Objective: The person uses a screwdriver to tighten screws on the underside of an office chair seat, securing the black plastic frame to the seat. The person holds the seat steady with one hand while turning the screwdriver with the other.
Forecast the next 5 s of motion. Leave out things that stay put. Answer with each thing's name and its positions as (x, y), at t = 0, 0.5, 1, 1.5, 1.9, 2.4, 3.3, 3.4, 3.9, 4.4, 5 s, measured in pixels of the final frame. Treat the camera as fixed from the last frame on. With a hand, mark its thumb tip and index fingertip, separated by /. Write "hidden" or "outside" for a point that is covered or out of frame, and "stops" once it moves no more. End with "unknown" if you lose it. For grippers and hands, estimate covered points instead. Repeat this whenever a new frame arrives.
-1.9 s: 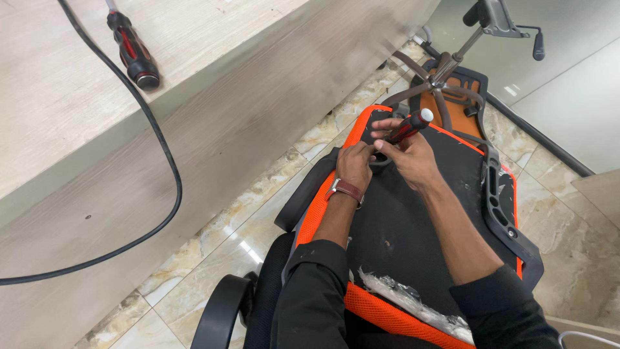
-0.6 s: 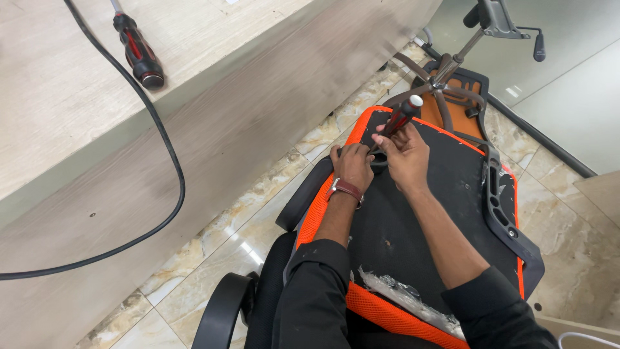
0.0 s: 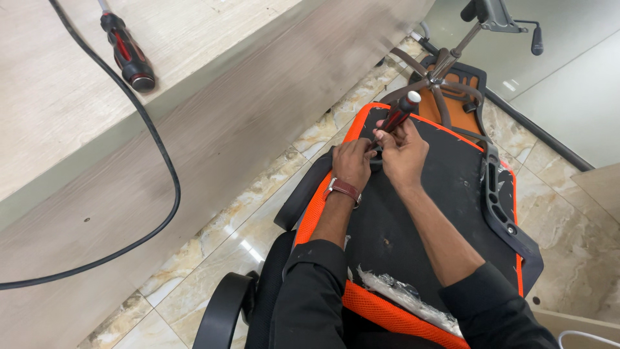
left hand: (375, 151)/(370, 146) (366, 151)/(370, 147) (371, 154)/(367, 154) (370, 154)/(367, 152) (368, 153)/(368, 153) (370, 154)/(368, 145) (374, 146)/(375, 140) (375, 145)/(375, 140) (392, 140)/(382, 123) (384, 138)/(388, 120) (371, 155)/(369, 151)
right hand: (380, 131)/(385, 116) (377, 123)/(372, 120) (377, 113)/(387, 110) (385, 136)/(385, 119) (379, 132)/(384, 113) (390, 117)/(398, 101) (393, 120)/(401, 104) (392, 122)/(400, 105) (399, 124)/(399, 103) (397, 128)/(405, 103) (391, 128)/(400, 113)

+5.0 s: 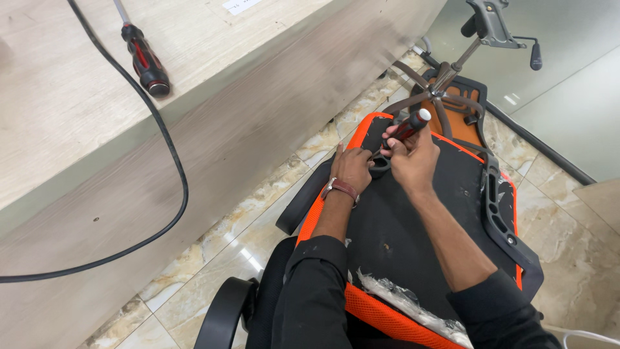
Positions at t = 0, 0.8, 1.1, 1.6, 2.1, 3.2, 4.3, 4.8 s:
red and black screwdriver: (404, 131) (401, 129) (398, 134) (483, 138) (522, 205) (528, 222) (598, 218) (599, 225)
orange and black chair seat: (407, 231) (407, 233) (404, 233) (407, 233) (416, 227) (416, 234) stops
left hand: (371, 164)/(370, 160) (373, 163)/(368, 164) (372, 163)/(365, 166) (379, 176)/(372, 164) (479, 221)/(479, 210) (493, 224)/(487, 203) (490, 216)/(497, 203) (518, 242)/(521, 235)
right hand: (391, 137)/(399, 123) (389, 140)/(393, 127) (384, 147)/(391, 130) (469, 140)/(483, 130) (518, 195)/(515, 198) (525, 212)/(521, 217) (594, 210)/(614, 213) (595, 216)/(613, 220)

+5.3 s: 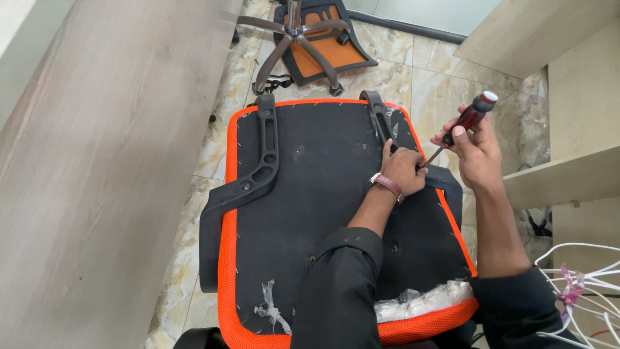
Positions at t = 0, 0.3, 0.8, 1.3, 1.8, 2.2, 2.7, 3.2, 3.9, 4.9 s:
red and black screwdriver: (461, 126) (459, 136) (426, 110) (388, 98) (377, 99) (375, 97) stops
orange and black chair seat: (332, 215) (326, 215) (322, 211) (322, 212) stops
left hand: (423, 172)/(422, 169) (419, 173)/(416, 166) (403, 164)/(400, 157) (345, 148)/(347, 142) (345, 144)/(346, 140) (348, 145)/(345, 142) (348, 146)/(347, 141) (351, 145)/(348, 140) (349, 144)/(346, 140) (346, 144)/(347, 136)
right hand: (457, 129)/(462, 110) (452, 125)/(450, 130) (407, 123)/(418, 114) (377, 105)/(394, 80) (367, 108)/(383, 76) (363, 107)/(380, 84) (363, 100)/(373, 89) (361, 89)/(367, 96) (352, 83)/(363, 95) (355, 82)/(367, 92)

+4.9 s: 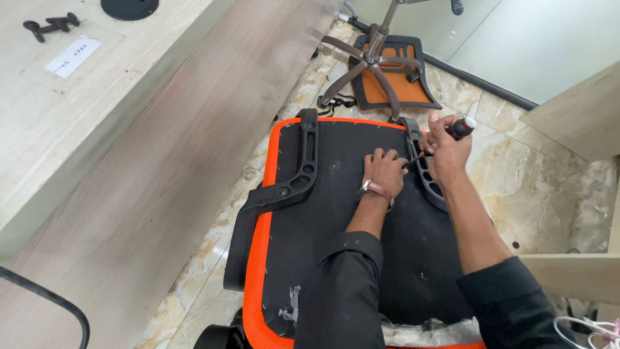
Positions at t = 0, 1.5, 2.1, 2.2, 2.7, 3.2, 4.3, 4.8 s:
right hand: (433, 115)/(442, 127) (431, 147)/(441, 127) (421, 152)/(427, 133) (421, 151)/(428, 135) (426, 153)/(433, 136) (430, 152)/(442, 132) (429, 154)/(439, 134) (426, 154)/(437, 133)

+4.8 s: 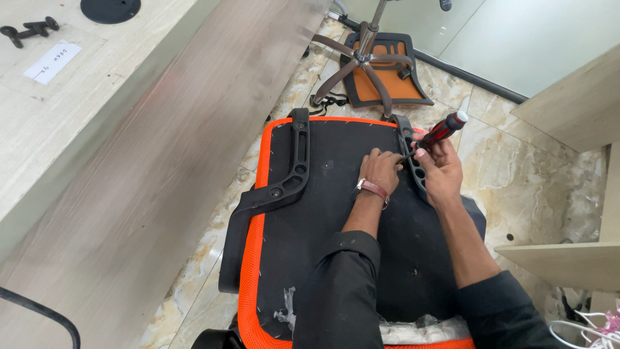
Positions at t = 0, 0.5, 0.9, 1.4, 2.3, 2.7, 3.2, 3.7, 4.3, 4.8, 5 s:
red and black screwdriver: (436, 135) (439, 138) (444, 146) (443, 143) (443, 144) (442, 139) (444, 143) (440, 132) (442, 137) (445, 141) (448, 143)

